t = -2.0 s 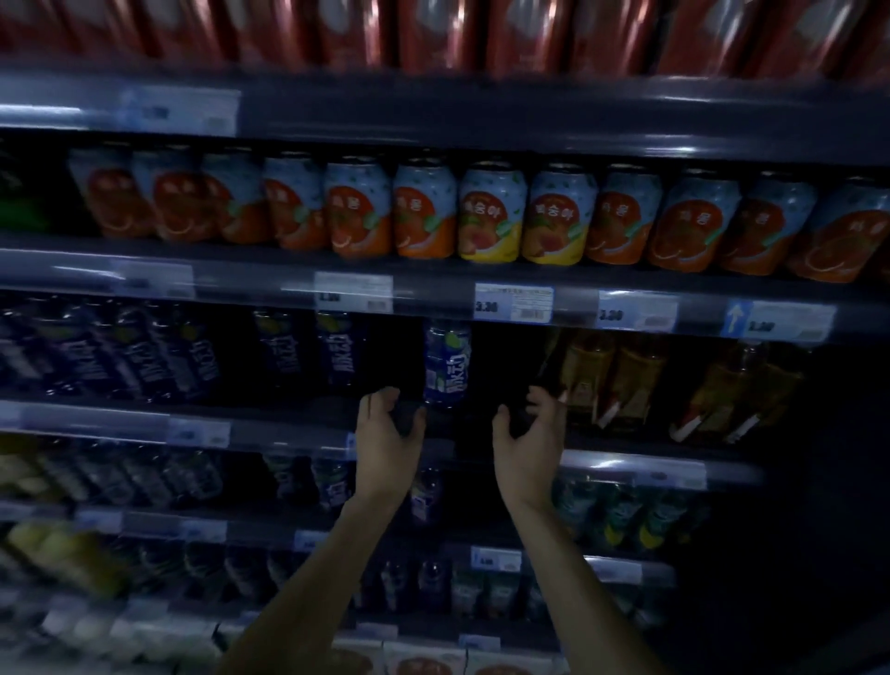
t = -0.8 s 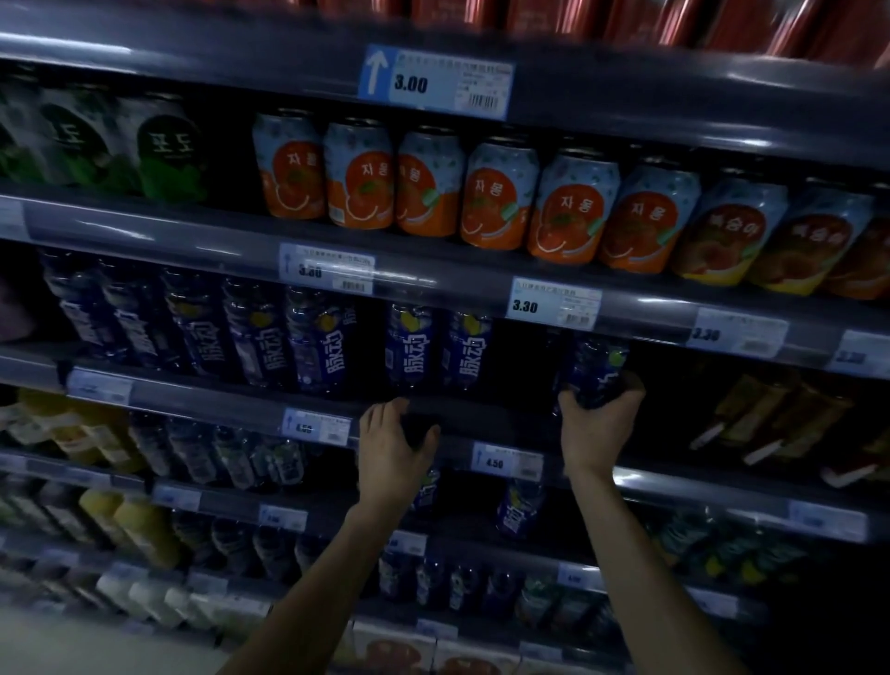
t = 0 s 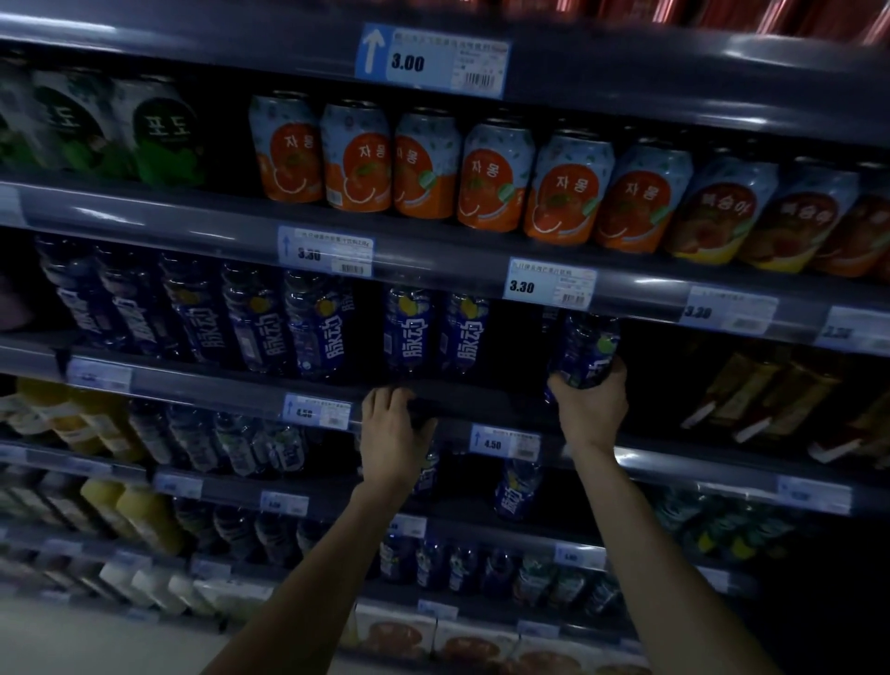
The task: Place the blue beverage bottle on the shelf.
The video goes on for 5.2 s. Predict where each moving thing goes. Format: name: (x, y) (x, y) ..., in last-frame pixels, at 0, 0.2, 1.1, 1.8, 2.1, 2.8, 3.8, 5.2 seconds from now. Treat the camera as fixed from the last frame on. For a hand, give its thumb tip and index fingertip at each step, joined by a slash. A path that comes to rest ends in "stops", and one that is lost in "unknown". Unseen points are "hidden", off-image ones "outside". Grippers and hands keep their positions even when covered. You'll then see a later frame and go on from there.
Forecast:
blue drink bottle with lime label: (584, 356) (581, 361) (562, 376) (497, 495) (468, 544) (463, 501) (466, 464) (460, 468)
left hand: (432, 416)/(409, 395) (432, 416)/(409, 392) (418, 425)/(392, 397) (399, 473)/(370, 440) (391, 508)/(368, 470) (384, 533)/(369, 496) (387, 533)/(373, 497) (381, 461)/(353, 442)
right hand: (553, 373)/(593, 354) (545, 378)/(587, 362) (520, 401)/(570, 373) (455, 529)/(500, 490) (427, 578)/(475, 534) (429, 526)/(461, 506) (439, 476)/(472, 468) (421, 482)/(442, 474)

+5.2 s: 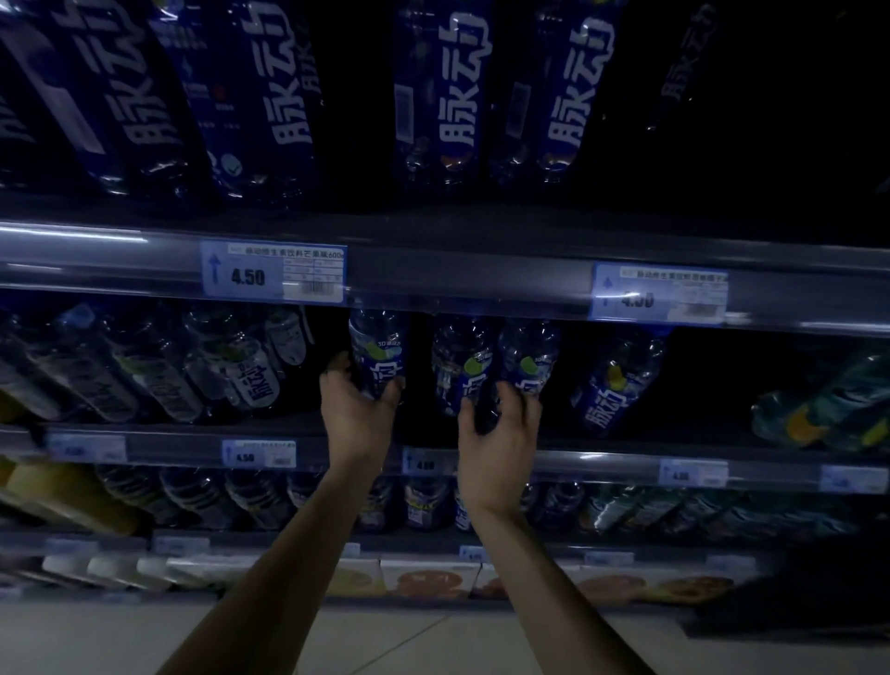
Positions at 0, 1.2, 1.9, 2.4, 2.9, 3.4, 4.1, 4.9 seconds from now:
blue drink bottle with yellow fruit label: (619, 379) (619, 379) (619, 379) (614, 381) (618, 385) (658, 446) (845, 197) (801, 56)
blue drink bottle with lime label: (377, 355) (388, 362) (395, 364) stops
left hand: (399, 376)/(350, 354) (398, 388)/(354, 356) (500, 441)/(476, 412) (547, 477)/(523, 433) (567, 442)/(532, 416) (598, 428)/(564, 386) (655, 279)/(588, 193) (626, 268)/(564, 218)
right hand: (467, 398)/(495, 383) (434, 395)/(469, 392) (561, 412)/(621, 408) (567, 398)/(640, 390) (579, 409)/(625, 390) (613, 488)/(676, 438) (759, 276)/(837, 240) (748, 86)/(822, 53)

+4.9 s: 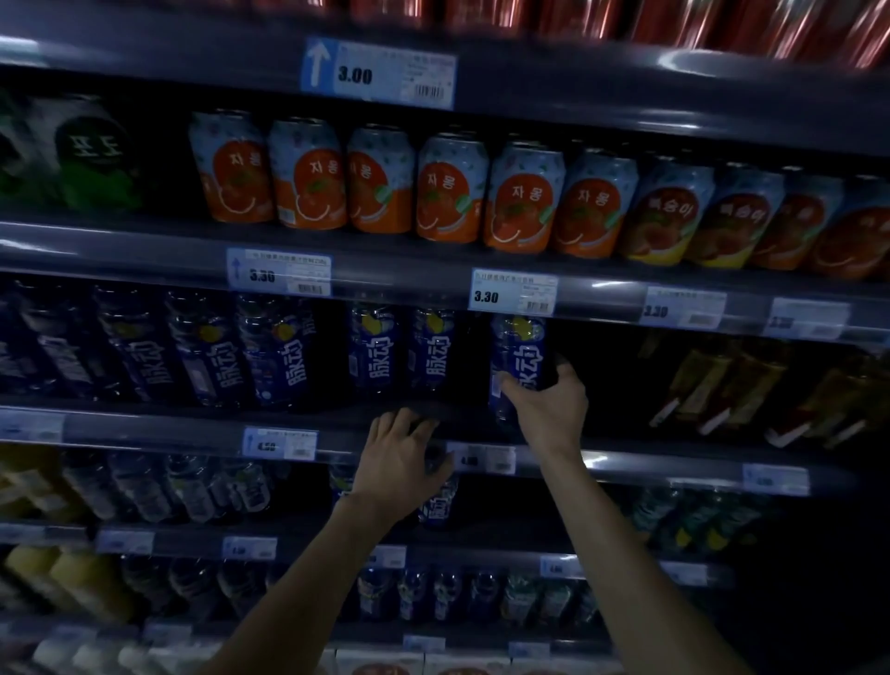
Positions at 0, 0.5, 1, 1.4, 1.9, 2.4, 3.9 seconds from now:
blue drink bottle with yellow fruit label: (517, 365) (524, 363) (529, 362) (528, 365) (528, 365) (528, 365) (536, 363)
blue drink bottle with yellow fruit label: (373, 348) (373, 348) (373, 348) (373, 348) (372, 345) (382, 351) (409, 361)
blue drink bottle with yellow fruit label: (432, 348) (432, 348) (432, 348) (432, 348) (435, 345) (440, 352) (470, 365)
left hand: (451, 451)/(433, 416) (447, 454)/(428, 423) (449, 449)/(431, 420) (393, 381)/(359, 362) (391, 363)/(339, 340) (395, 371)/(349, 350) (422, 394)/(382, 365)
right hand: (498, 375)/(528, 362) (500, 380)/(542, 357) (502, 376)/(541, 350) (457, 392)/(483, 366) (411, 361)/(445, 339) (415, 363)/(459, 346) (513, 380)/(556, 357)

